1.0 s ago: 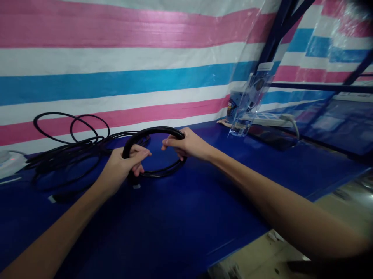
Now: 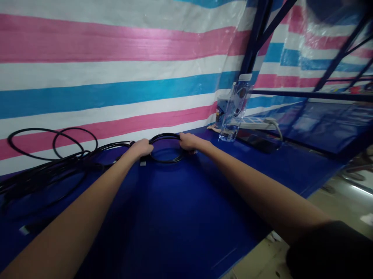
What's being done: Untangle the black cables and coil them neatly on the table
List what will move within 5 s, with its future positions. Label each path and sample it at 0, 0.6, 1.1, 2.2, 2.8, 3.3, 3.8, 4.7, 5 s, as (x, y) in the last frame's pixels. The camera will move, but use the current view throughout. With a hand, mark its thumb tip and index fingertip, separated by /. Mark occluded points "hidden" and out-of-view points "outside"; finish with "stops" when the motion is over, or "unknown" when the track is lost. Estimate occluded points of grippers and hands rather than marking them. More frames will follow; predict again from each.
black cable with small plugs: (167, 148) (176, 139) (169, 143) stops
black HDMI cable: (111, 155) (111, 155) (111, 155) (114, 181) (129, 210) (139, 166) (146, 138) (150, 140) (157, 125)
right hand: (178, 142)/(179, 141) (181, 134)/(184, 132) (175, 122)/(175, 114) (141, 203)/(136, 201) outside/(140, 246) unknown

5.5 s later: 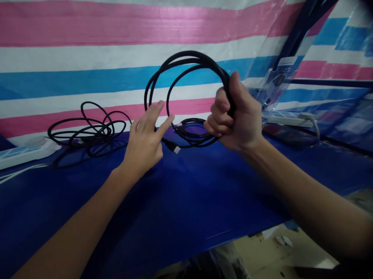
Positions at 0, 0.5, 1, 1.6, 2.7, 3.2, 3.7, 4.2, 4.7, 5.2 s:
black HDMI cable: (188, 98) (184, 126) (163, 138) (152, 116) (171, 137) (181, 143) (188, 127) (185, 130) (167, 134) (170, 135)
left hand: (160, 138)/(174, 115) (193, 144)/(182, 153) (171, 125)/(172, 133) (137, 104)/(135, 138) (143, 105)/(164, 127) (181, 134)/(175, 148) (168, 126)/(175, 129) (164, 145)/(164, 132) (142, 119)/(145, 110) (158, 117)/(171, 124)
right hand: (235, 63)/(230, 107) (187, 108)/(183, 130) (175, 128)/(181, 137) (182, 122)/(181, 135) (194, 118)/(185, 99) (188, 123)/(196, 131) (205, 101)/(205, 113) (199, 108)/(201, 118) (186, 121)/(188, 128) (187, 124)/(185, 121)

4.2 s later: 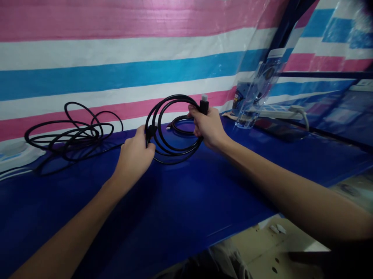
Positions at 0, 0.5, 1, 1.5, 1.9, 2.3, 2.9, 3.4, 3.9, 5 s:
black HDMI cable: (175, 129) (155, 134) (158, 134) (163, 138) (164, 137) (162, 143) (168, 139) (162, 151) (165, 140) (164, 149)
left hand: (153, 145)/(154, 131) (127, 119)/(130, 109) (142, 115)/(158, 123) (144, 114)/(162, 128) (153, 124)/(158, 137) (159, 135)/(140, 148) (150, 120)/(141, 157) (142, 115)/(140, 145) (142, 114)/(152, 144) (171, 139)/(159, 156)
right hand: (188, 105)/(191, 115) (174, 119)/(177, 126) (176, 122)/(175, 119) (183, 126)/(173, 108) (177, 127)/(171, 120) (169, 131)/(173, 137) (174, 121)/(175, 124) (170, 145)/(179, 154) (174, 122)/(177, 124) (168, 154)/(168, 153)

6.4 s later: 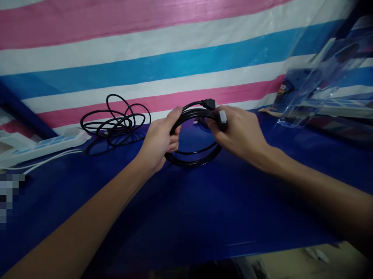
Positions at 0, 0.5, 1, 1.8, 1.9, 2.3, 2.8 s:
black HDMI cable: (194, 136) (206, 150) (198, 144) (194, 146) (196, 145) (199, 144) (208, 153)
left hand: (184, 105)/(178, 132) (199, 128)/(200, 139) (170, 111)/(170, 156) (176, 134)/(172, 157) (176, 128)/(170, 156) (181, 115)/(183, 140) (218, 195)/(179, 203)
right hand: (210, 123)/(210, 119) (207, 145)/(180, 129) (201, 133)/(209, 141) (200, 139)/(202, 139) (199, 141)/(197, 136) (200, 130)/(202, 134) (208, 148)/(199, 145)

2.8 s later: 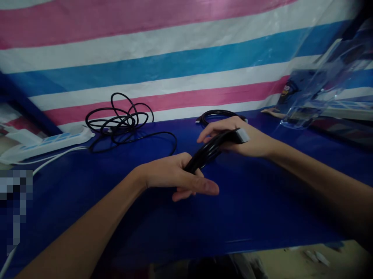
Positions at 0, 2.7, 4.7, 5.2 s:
black HDMI cable: (211, 151) (233, 116) stops
long black HDMI cable: (118, 129) (137, 135) hidden hidden
thin looped black cable: (130, 112) (130, 112) hidden (113, 130)
left hand: (220, 191)/(182, 198) (169, 177)/(165, 177) unknown
right hand: (210, 146)/(202, 143) (163, 147)/(173, 146) unknown

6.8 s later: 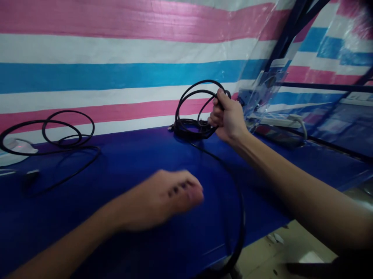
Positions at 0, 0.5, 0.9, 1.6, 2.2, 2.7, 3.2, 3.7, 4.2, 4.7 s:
long black HDMI cable: (201, 116) (194, 126) (181, 137) (148, 156) (162, 147) (144, 127) (151, 136) (179, 148) (174, 161) (147, 138)
left hand: (202, 198)/(203, 194) (249, 266)/(236, 207) unknown
right hand: (218, 86)/(216, 105) (205, 94)/(203, 111) (184, 112)/(188, 125) (150, 171)/(151, 144) (173, 138)/(170, 138) (182, 109)/(168, 135) (160, 137)/(160, 135) (186, 136)/(182, 131) (182, 146)/(174, 130) (177, 129)/(169, 124)

